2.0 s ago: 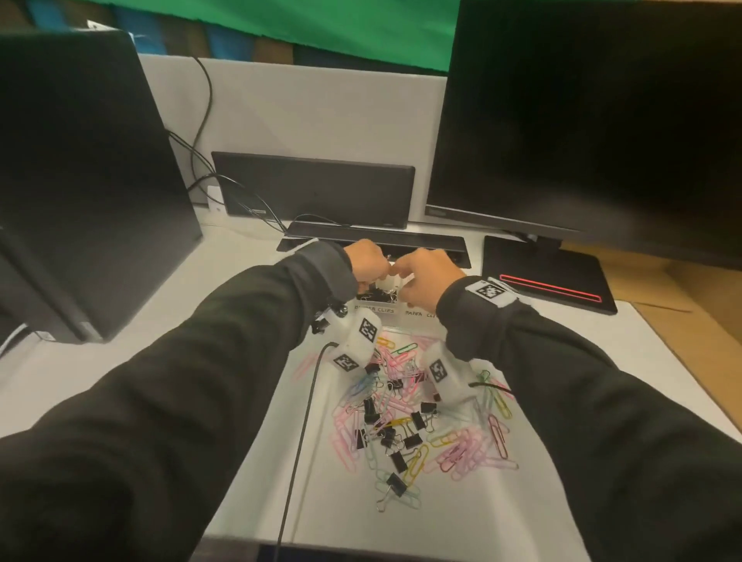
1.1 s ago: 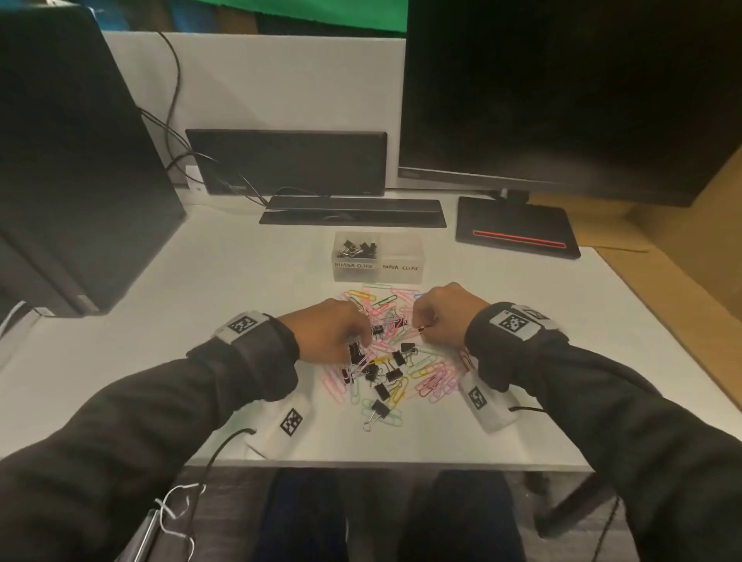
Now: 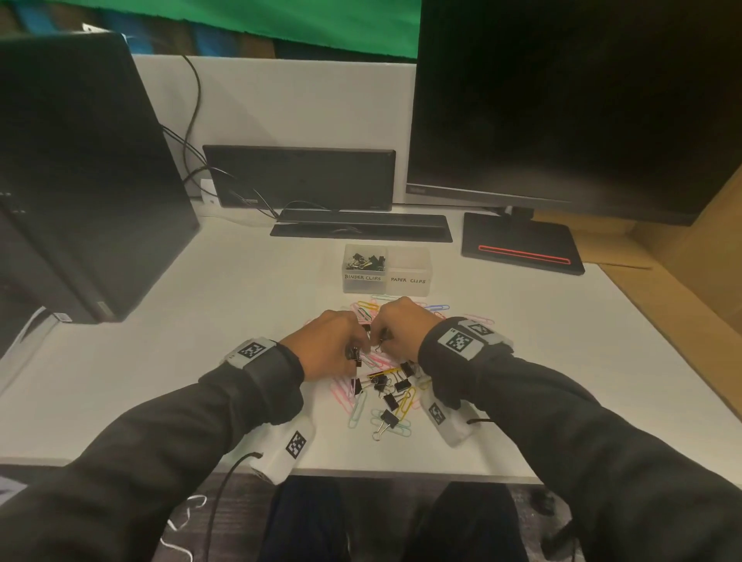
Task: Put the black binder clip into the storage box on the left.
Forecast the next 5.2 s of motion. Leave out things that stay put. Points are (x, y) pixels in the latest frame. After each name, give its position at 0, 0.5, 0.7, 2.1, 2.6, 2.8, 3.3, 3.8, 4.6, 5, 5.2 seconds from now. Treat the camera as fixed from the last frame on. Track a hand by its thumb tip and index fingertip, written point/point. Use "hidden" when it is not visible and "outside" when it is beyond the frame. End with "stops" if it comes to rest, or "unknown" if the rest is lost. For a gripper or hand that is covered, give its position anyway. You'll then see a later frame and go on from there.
black binder clip: (416, 359) (416, 359) (416, 359) (416, 359) (416, 359) (416, 359) (416, 359) (416, 359) (404, 359) (408, 342) (410, 330)
black binder clip: (356, 386) (356, 386) (356, 386) (356, 386) (356, 386) (356, 386) (356, 386) (356, 386) (347, 373) stops
black binder clip: (377, 336) (363, 329) (346, 311) hidden hidden hidden hidden hidden hidden hidden hidden
left hand: (353, 366)/(368, 353) (350, 340)/(356, 333) (344, 318)/(347, 305) (372, 331)/(379, 323) (368, 332)/(369, 329) (361, 337)/(368, 327) (353, 336)/(361, 333) (356, 334)/(356, 341) (350, 379)/(352, 368) (343, 359)/(344, 362) (328, 342)/(326, 342)
right hand: (388, 340)/(372, 343) (400, 309)/(385, 311) (401, 305)/(388, 302) (424, 335)/(410, 330) (466, 325)/(468, 334) (439, 324)/(443, 324) (443, 339)/(438, 341) (442, 325)/(429, 316) (415, 356)/(411, 352) (422, 339)/(422, 344) (424, 330)/(426, 336)

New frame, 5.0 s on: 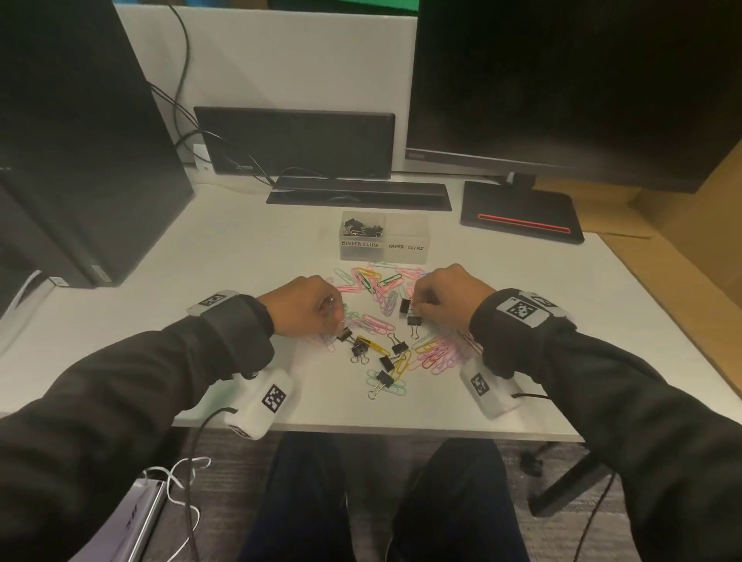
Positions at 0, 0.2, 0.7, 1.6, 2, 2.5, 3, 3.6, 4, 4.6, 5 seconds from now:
black binder clip: (385, 379) (385, 379) (385, 379) (385, 379) (385, 379) (385, 379) (385, 379) (385, 379) (385, 379) (383, 377) (375, 356)
black binder clip: (387, 364) (387, 364) (387, 364) (387, 364) (387, 364) (387, 364) (387, 364) (387, 364) (387, 364) (385, 362) (386, 347)
black binder clip: (399, 348) (399, 348) (399, 348) (399, 348) (399, 348) (397, 345) (403, 308) (365, 217) hidden hidden hidden
black binder clip: (405, 307) (407, 295) (381, 231) hidden hidden hidden hidden hidden hidden hidden hidden
black binder clip: (359, 348) (359, 348) (359, 348) (359, 348) (362, 340) (353, 328) (342, 318) (334, 212) hidden hidden hidden
left hand: (340, 322)/(341, 325) (325, 306)/(323, 306) (348, 338)/(351, 330) (372, 230)/(379, 214) (368, 361)/(375, 339) (354, 339)/(377, 302) (340, 323)/(364, 297) (335, 230)/(340, 213) (376, 214)/(374, 203) (404, 393)/(380, 374) (380, 367)/(378, 359)
right hand: (418, 303)/(418, 309) (421, 295)/(422, 301) (398, 225)/(394, 234) (437, 304)/(411, 299) (420, 316)/(411, 313) (398, 348)/(400, 339) (409, 313)/(407, 311) (369, 215)/(368, 213) (401, 224)/(394, 224) (388, 365)/(375, 359) (387, 354)/(391, 344)

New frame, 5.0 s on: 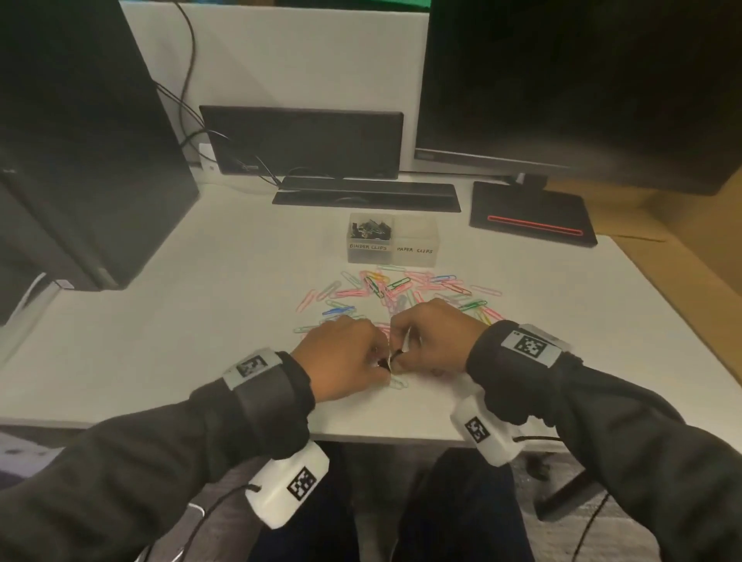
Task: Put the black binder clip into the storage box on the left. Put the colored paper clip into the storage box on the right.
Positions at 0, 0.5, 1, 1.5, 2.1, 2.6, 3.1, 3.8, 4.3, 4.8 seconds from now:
black binder clip: (384, 364) (385, 226) hidden hidden hidden hidden hidden hidden hidden hidden
black binder clip: (395, 355) (408, 238) (371, 222) hidden hidden hidden hidden hidden hidden hidden
left hand: (390, 376)/(387, 367) (388, 225)/(386, 217) (348, 225)/(353, 217) (323, 296)/(308, 284) (328, 299)/(329, 289) (329, 284)/(333, 284) (423, 216)/(423, 209) (395, 300)/(383, 286) (382, 284)/(383, 286) (379, 280)/(380, 281)
right hand: (396, 362)/(400, 352) (407, 241)/(408, 237) (383, 210)/(378, 207) (358, 290)/(354, 272) (375, 288)/(362, 292) (426, 223)/(426, 223) (463, 268)/(460, 256) (438, 276)/(434, 277) (427, 211)/(421, 222) (425, 282)/(430, 269)

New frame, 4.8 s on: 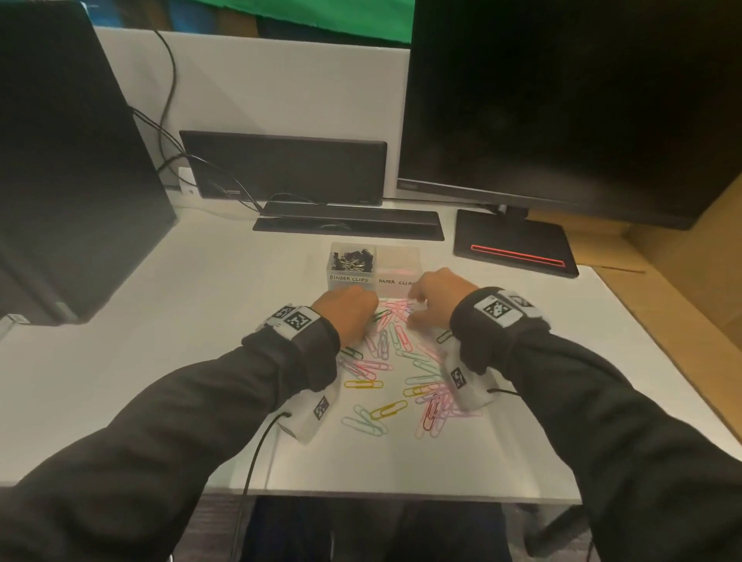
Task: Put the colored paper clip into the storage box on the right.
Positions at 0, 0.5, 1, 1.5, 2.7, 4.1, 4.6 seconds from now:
left hand: (360, 313)/(362, 314) (408, 250)/(409, 246) (360, 292)/(360, 290) (362, 335)/(352, 327) (365, 331)/(365, 323) (407, 251)/(406, 248) (370, 329)/(378, 313)
right hand: (407, 316)/(412, 301) (420, 314)/(410, 312) (429, 264)/(421, 259) (395, 280)/(400, 270) (400, 330)/(393, 321) (459, 330)/(469, 305) (431, 351)/(433, 338)

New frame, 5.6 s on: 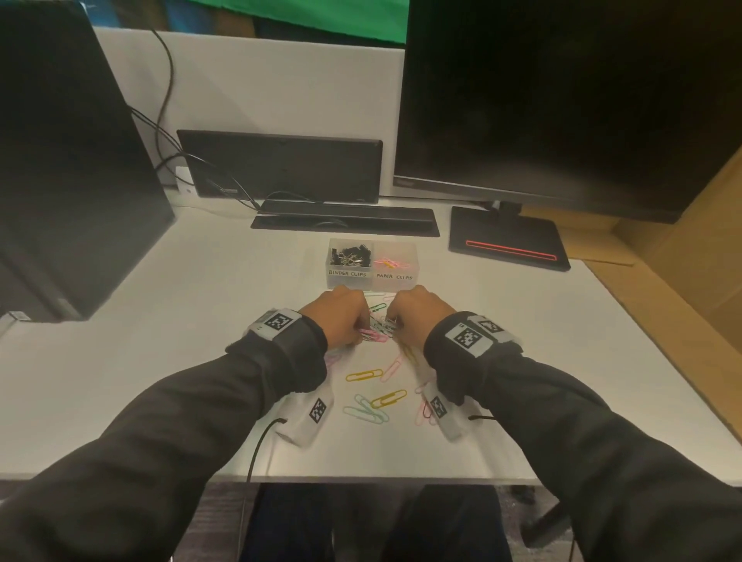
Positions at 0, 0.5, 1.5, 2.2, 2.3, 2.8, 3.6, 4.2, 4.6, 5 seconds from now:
left hand: (358, 337)/(366, 330) (360, 330)/(368, 324) (398, 252)/(399, 247) (328, 352)/(322, 325) (313, 365)/(304, 346) (313, 335)/(318, 338) (382, 252)/(380, 252) (408, 250)/(394, 235) (335, 343)/(343, 297) (318, 356)/(325, 319)
right hand: (399, 326)/(389, 322) (404, 275)/(406, 262) (457, 272)/(455, 268) (395, 346)/(386, 316) (391, 342)/(382, 320) (400, 317)/(393, 322) (425, 249)/(419, 242) (448, 300)/(448, 289) (395, 327)/(386, 303) (355, 333)/(360, 312)

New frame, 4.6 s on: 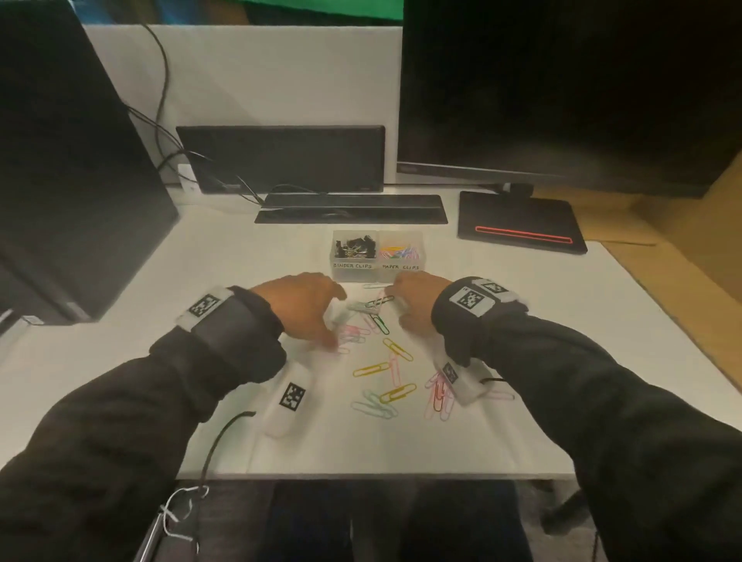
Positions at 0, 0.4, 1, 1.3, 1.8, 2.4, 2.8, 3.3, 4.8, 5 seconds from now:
yellow paper clip: (371, 370) (371, 370) (371, 370) (371, 370) (371, 370) (371, 370) (371, 370) (371, 370) (349, 378) (347, 378)
bunch of colored paper clips: hidden hidden (378, 308) (407, 282) (399, 249) hidden hidden hidden hidden hidden
left hand: (340, 337)/(348, 289) (324, 351)/(332, 313) (333, 322)/(339, 325) (334, 317)/(341, 316) (340, 322)/(343, 315) (341, 312)/(346, 309) (331, 316)/(335, 318) (376, 243)/(388, 235) (345, 388)/(340, 359) (351, 386)/(346, 365)
right hand: (403, 319)/(393, 294) (362, 326)/(366, 304) (385, 307)/(382, 316) (412, 285)/(410, 286) (403, 240)/(408, 233) (371, 340)/(372, 312) (369, 329)/(360, 320) (393, 315)/(385, 318) (412, 335)/(394, 329) (446, 363)/(423, 327)

